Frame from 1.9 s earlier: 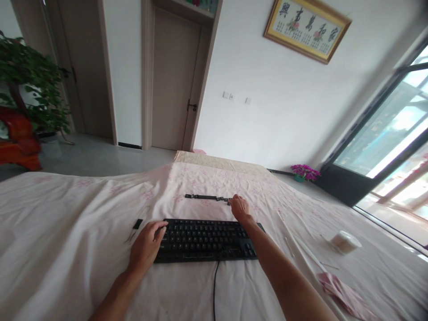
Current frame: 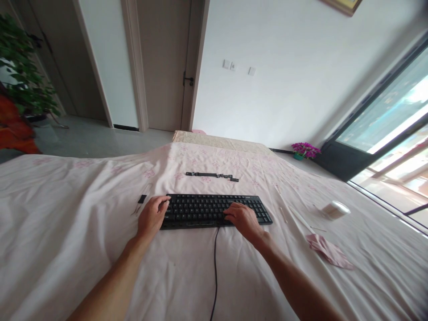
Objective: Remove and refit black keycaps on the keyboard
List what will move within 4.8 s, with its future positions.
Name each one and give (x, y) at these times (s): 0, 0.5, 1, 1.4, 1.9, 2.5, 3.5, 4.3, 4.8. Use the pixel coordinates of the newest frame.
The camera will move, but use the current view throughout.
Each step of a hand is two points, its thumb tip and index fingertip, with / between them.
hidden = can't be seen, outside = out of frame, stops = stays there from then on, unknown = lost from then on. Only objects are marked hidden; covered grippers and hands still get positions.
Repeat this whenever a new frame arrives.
wide black keycap: (234, 179) (234, 179) (234, 179) (234, 179) (234, 179) (230, 183) (229, 185) (243, 215) (233, 217)
right hand: (227, 215)/(223, 215) (226, 215)/(224, 219) (231, 221)/(222, 215) (233, 217)/(223, 213) (243, 184)/(238, 179) (233, 185)/(230, 184) (229, 190)/(227, 187) (244, 221)/(239, 217) (235, 220)/(230, 217)

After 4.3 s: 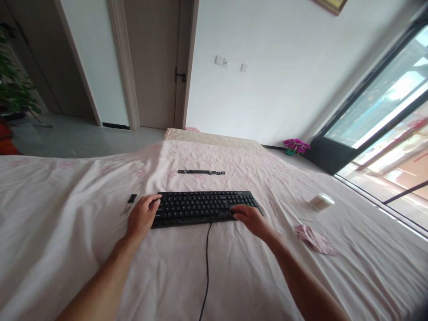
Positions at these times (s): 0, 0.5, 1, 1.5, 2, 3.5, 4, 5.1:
wide black keycap: (231, 210) (222, 212) (223, 213) (225, 210) hidden hidden hidden hidden
right hand: (235, 216)/(230, 212) (226, 215)/(221, 212) (226, 217)/(222, 213) (232, 210)/(228, 208) (231, 213)/(226, 213) stops

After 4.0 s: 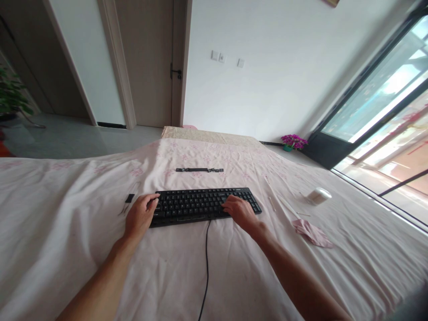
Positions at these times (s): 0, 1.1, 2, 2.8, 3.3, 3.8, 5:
right hand: (225, 208)/(223, 209) (227, 210)/(224, 207) (230, 209)/(224, 205) (228, 209)/(222, 206) (224, 209)/(227, 213) (227, 214)/(220, 210) (233, 220)/(222, 210)

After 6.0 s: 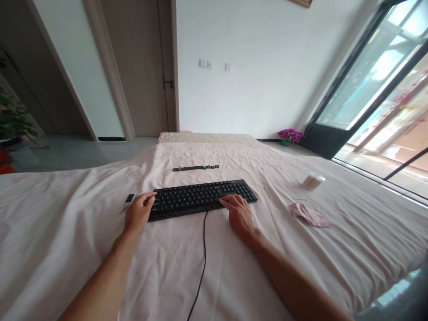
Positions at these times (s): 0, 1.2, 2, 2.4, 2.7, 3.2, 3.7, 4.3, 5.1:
right hand: (230, 209)/(219, 201) (238, 205)/(227, 198) (235, 207)/(223, 199) (237, 207)/(225, 198) (237, 207)/(225, 197) (237, 207)/(226, 197) stops

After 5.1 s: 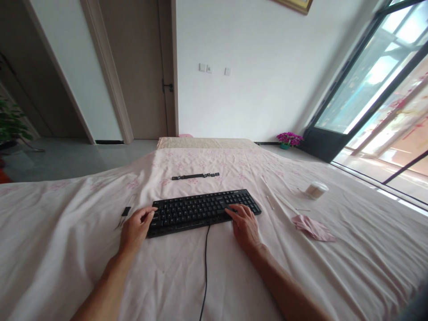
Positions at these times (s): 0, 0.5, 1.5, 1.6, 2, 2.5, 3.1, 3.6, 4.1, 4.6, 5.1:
black-tipped keycap puller tool: (124, 216) (124, 216) (124, 213) (124, 214) (123, 214) (225, 217) (226, 206) (223, 205) (220, 206) hidden hidden
left hand: (152, 213)/(155, 209) (152, 213)/(155, 209) (122, 216)/(120, 208) (123, 217)/(121, 210) (124, 215)/(124, 214) (222, 221)/(225, 224) (217, 206)/(219, 206) (221, 216)/(220, 208) (219, 215)/(220, 213) (222, 210)/(221, 209) (221, 209)/(222, 211)
right hand: (236, 220)/(225, 211) (234, 218)/(226, 210) (232, 216)/(226, 210) (232, 216)/(225, 210) (235, 218)/(224, 213) (232, 209)/(226, 212) (233, 203)/(231, 201) (230, 201)/(226, 202) (225, 202)/(221, 203) (224, 205)/(221, 204) (227, 205)/(224, 204)

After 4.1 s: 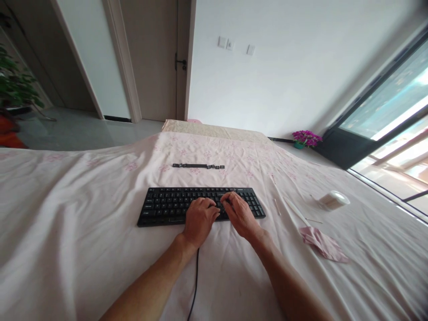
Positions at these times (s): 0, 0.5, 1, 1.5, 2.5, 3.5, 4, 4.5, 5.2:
black-tipped keycap puller tool: (221, 205) hidden hidden hidden hidden (234, 206) (225, 209) (224, 210) (223, 212)
left hand: (219, 214)/(220, 212) (223, 208)/(221, 208) (222, 207)/(222, 210) (225, 209)/(224, 207) (202, 196)/(202, 191) (195, 193)/(197, 187) stops
right hand: (228, 201)/(223, 203) (227, 205)/(222, 202) (230, 205)/(226, 203) (234, 200)/(229, 199) (245, 197)/(237, 196) (242, 192)/(233, 198) (237, 197)/(230, 201) (237, 199)/(230, 203) (235, 205)/(233, 209)

